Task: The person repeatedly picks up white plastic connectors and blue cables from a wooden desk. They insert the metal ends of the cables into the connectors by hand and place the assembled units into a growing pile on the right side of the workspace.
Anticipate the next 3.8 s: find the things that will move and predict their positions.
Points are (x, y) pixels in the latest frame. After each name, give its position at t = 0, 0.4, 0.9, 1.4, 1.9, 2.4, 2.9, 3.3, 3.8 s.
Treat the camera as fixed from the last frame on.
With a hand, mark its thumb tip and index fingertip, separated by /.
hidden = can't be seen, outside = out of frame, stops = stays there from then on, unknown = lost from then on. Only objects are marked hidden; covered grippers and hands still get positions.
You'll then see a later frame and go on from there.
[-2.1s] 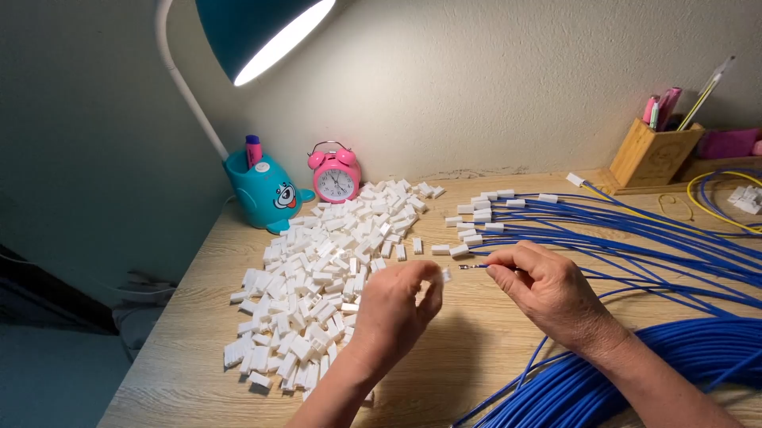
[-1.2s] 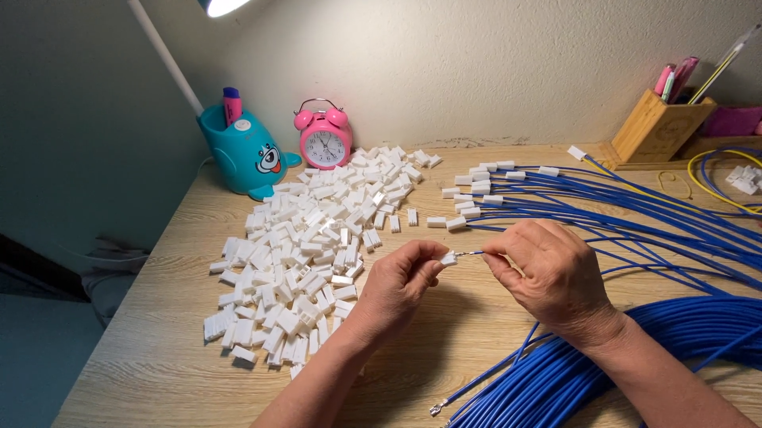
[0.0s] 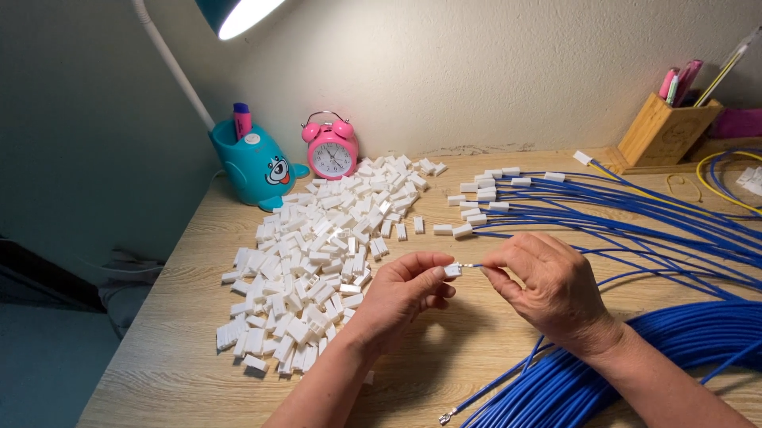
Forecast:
white plastic connector: (452, 271) (462, 283) (448, 285) (448, 285) (448, 285) (448, 285) (448, 285) (448, 285) hidden
blue cable: (477, 265) (471, 282) (510, 266) (510, 266) (510, 266) (510, 266) (510, 266) (510, 266) hidden
white plastic connector: (419, 225) (419, 225) (419, 225) (419, 225) (419, 225) (418, 232) (418, 240) (414, 262) (421, 263)
blue cable: (486, 389) (486, 389) (486, 389) (474, 409) (462, 384) (470, 294) (478, 269) (466, 293) (486, 222)
bunch of blue cables with white connectors: (619, 212) (619, 212) (619, 212) (619, 212) (619, 212) (619, 212) (619, 212) (619, 212) (608, 201)
left hand: (446, 270)/(451, 261) (460, 286)/(463, 279) (395, 258)/(405, 252) (375, 267)/(382, 268) (367, 267)/(372, 265) (413, 230)/(413, 228) (425, 255)/(420, 224) (421, 272)/(415, 246) (427, 274)/(422, 250)
right hand: (483, 264)/(487, 267) (471, 280)/(473, 279) (471, 368)/(469, 347) (483, 412)/(481, 393) (471, 377)/(490, 380) (476, 287)/(475, 297) (483, 265)/(475, 268) (469, 293)/(473, 308) (494, 226)/(493, 229)

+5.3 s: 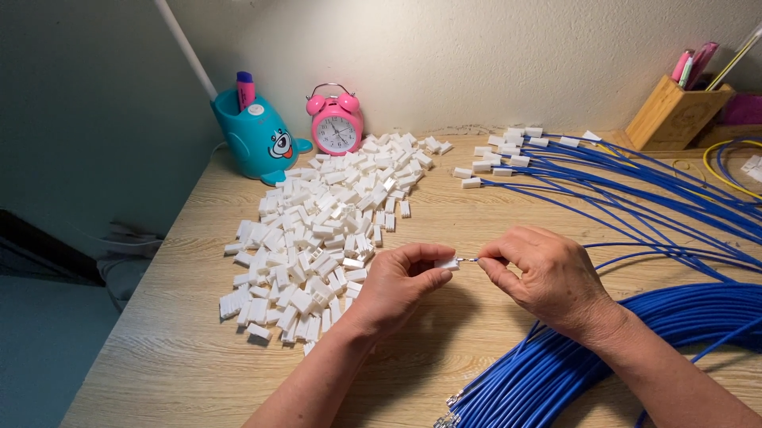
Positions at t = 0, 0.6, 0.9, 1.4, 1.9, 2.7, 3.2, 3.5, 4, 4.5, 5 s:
white plastic connector: (448, 263) (459, 273) (470, 220) hidden hidden hidden hidden hidden hidden hidden hidden
blue cable: (475, 259) (469, 273) (488, 220) hidden hidden hidden hidden hidden hidden hidden hidden
white plastic connector: hidden hidden hidden hidden hidden hidden (446, 232) (448, 238) (452, 244) (453, 248) (456, 255)
blue cable: hidden hidden hidden hidden (518, 331) (488, 235) (489, 222) (490, 227) (478, 238) (478, 243) (472, 252)
left hand: (455, 273)/(454, 250) (462, 280)/(463, 264) (447, 243)/(438, 209) (403, 203)/(408, 202) (439, 249)/(450, 243) (444, 241)/(452, 241) (448, 236)/(448, 218) (454, 249)/(449, 216) (452, 252)/(452, 223) (450, 253)/(456, 228) (454, 259)/(456, 222)
right hand: (480, 257)/(484, 263) (471, 271)/(476, 274) (489, 221)/(489, 222) (506, 330)/(507, 331) (526, 334)/(539, 325) (504, 234)/(502, 237) (501, 222)/(490, 216) (494, 224)/(486, 219) (483, 236)/(481, 231) (484, 238)/(484, 238) (477, 247)/(476, 249)

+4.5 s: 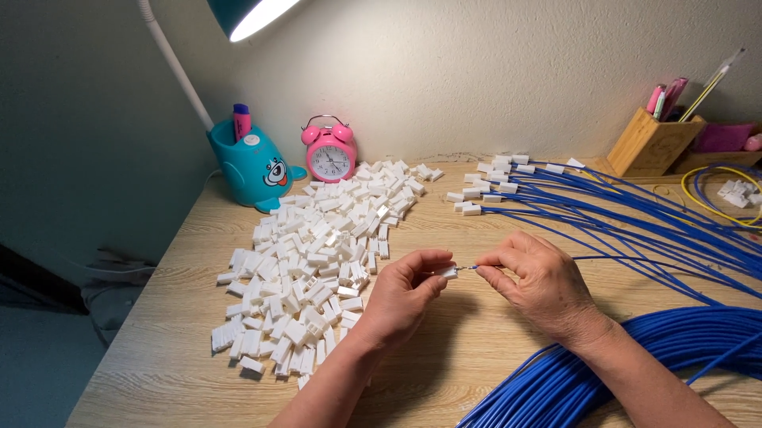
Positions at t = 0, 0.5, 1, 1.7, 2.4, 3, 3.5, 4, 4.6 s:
white plastic connector: (448, 272) (452, 280) (471, 236) stops
blue cable: (473, 267) (467, 276) (518, 233) stops
white plastic connector: hidden hidden hidden hidden (426, 258) hidden hidden hidden (468, 276)
blue cable: hidden hidden hidden hidden hidden hidden hidden (600, 374) (568, 288)
thick bundle of blue cables: (643, 339) (643, 339) (643, 339) (643, 339) (643, 339) outside outside (734, 325) (617, 323)
left hand: (446, 280)/(451, 255) (450, 286)/(451, 250) (389, 248)/(395, 230) (379, 264)/(386, 267) (426, 259)/(430, 241) unknown
right hand: (479, 266)/(479, 265) (472, 274)/(471, 276) (500, 256)/(503, 223) (489, 404)/(488, 393) (495, 379)/(496, 370) outside outside (752, 363)/(735, 328) (594, 303)/(581, 291)

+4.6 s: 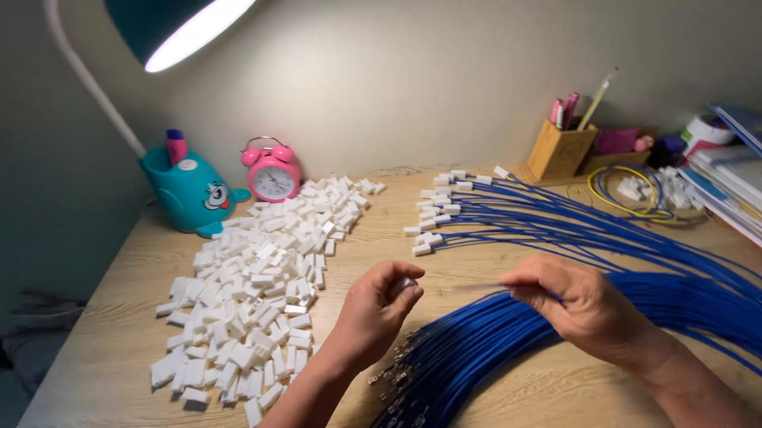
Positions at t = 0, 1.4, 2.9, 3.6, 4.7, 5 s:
white plastic connector: (407, 283) (398, 263) (422, 249) (422, 249) hidden hidden
blue cable: (491, 285) (431, 251) (460, 243) hidden hidden hidden
blue cable: hidden hidden (430, 338) (419, 275) (428, 253) (425, 255)
left hand: (419, 290)/(421, 275) (405, 269)/(397, 239) (327, 252)/(328, 255) (343, 244)/(345, 243) (386, 257)/(398, 256) (387, 258)/(399, 258)
right hand: (510, 296)/(499, 287) (440, 249)/(437, 246) (440, 341)/(440, 333) (434, 273)/(430, 280) (441, 255)/(440, 253) (439, 257)/(438, 255)

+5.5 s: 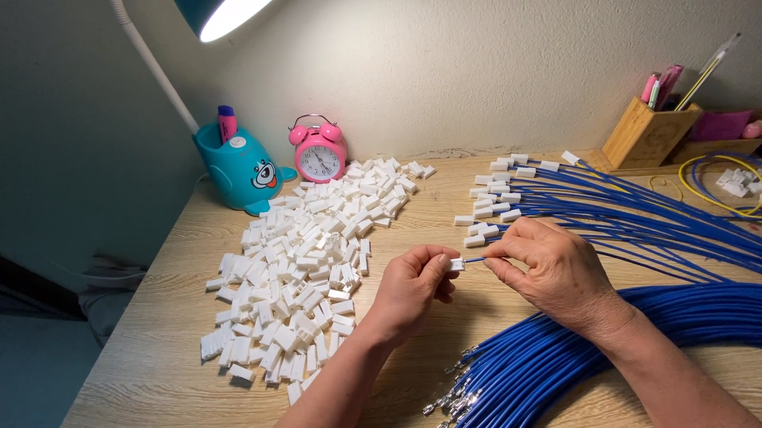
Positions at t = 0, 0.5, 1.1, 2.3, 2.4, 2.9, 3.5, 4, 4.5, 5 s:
white plastic connector: (456, 264) (458, 261) (450, 240) stops
blue cable: (475, 260) (473, 257) (471, 236) hidden hidden hidden hidden hidden hidden hidden
white plastic connector: hidden hidden hidden (443, 247) (442, 249) (445, 254) (454, 258) (459, 264) (464, 246) hidden
blue cable: hidden hidden (487, 343) (490, 249) (487, 252) (485, 253) (481, 255) (473, 264) (483, 245) hidden
left hand: (446, 255)/(456, 254) (450, 257)/(456, 252) (364, 252)/(361, 257) (447, 254)/(446, 236) (436, 244)/(436, 244) (437, 245)/(439, 241) (446, 249)/(444, 252) (453, 255)/(446, 256) (451, 251)/(436, 233) (385, 231)/(387, 234)
right hand: (489, 258)/(489, 260) (485, 252)/(485, 252) (498, 338)/(499, 336) (500, 255)/(492, 254) (497, 257)/(490, 255) (496, 258)/(490, 256) (494, 253)/(491, 254) (484, 264)/(482, 267) (494, 246)/(490, 237) (477, 342)/(489, 336)

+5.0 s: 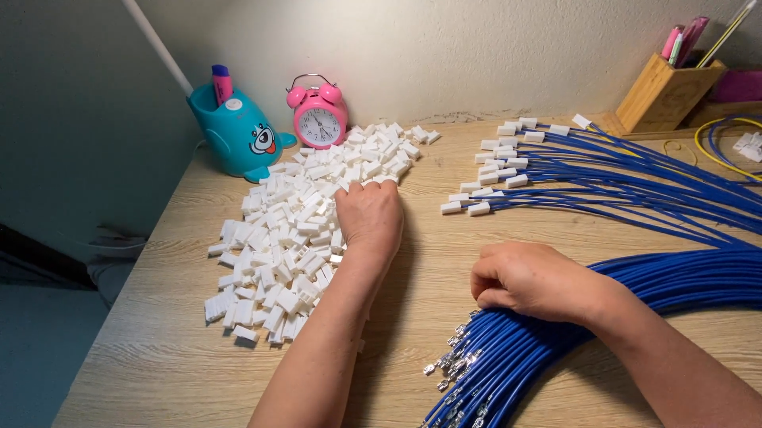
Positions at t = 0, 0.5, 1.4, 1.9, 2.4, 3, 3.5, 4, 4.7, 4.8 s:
blue cable: hidden (487, 313) (506, 306) (498, 265) (493, 222) (490, 230) (490, 231) (483, 245) hidden hidden
left hand: (384, 198)/(387, 201) (452, 239)/(462, 227) (488, 300)/(481, 298) (479, 271)/(475, 266) (460, 242)/(457, 219) (456, 234)/(460, 215) (462, 241)/(462, 222) (474, 250)/(473, 232) (391, 222)/(396, 222) (393, 223)/(397, 226)
right hand: (476, 305)/(488, 300) (490, 308)/(503, 303) (538, 301)/(533, 306) (524, 268)/(524, 271) (501, 226)/(498, 229) (499, 232)/(498, 233) (496, 231)/(499, 231) (481, 238)/(485, 240) (491, 314)/(503, 311) (489, 317)/(501, 313)

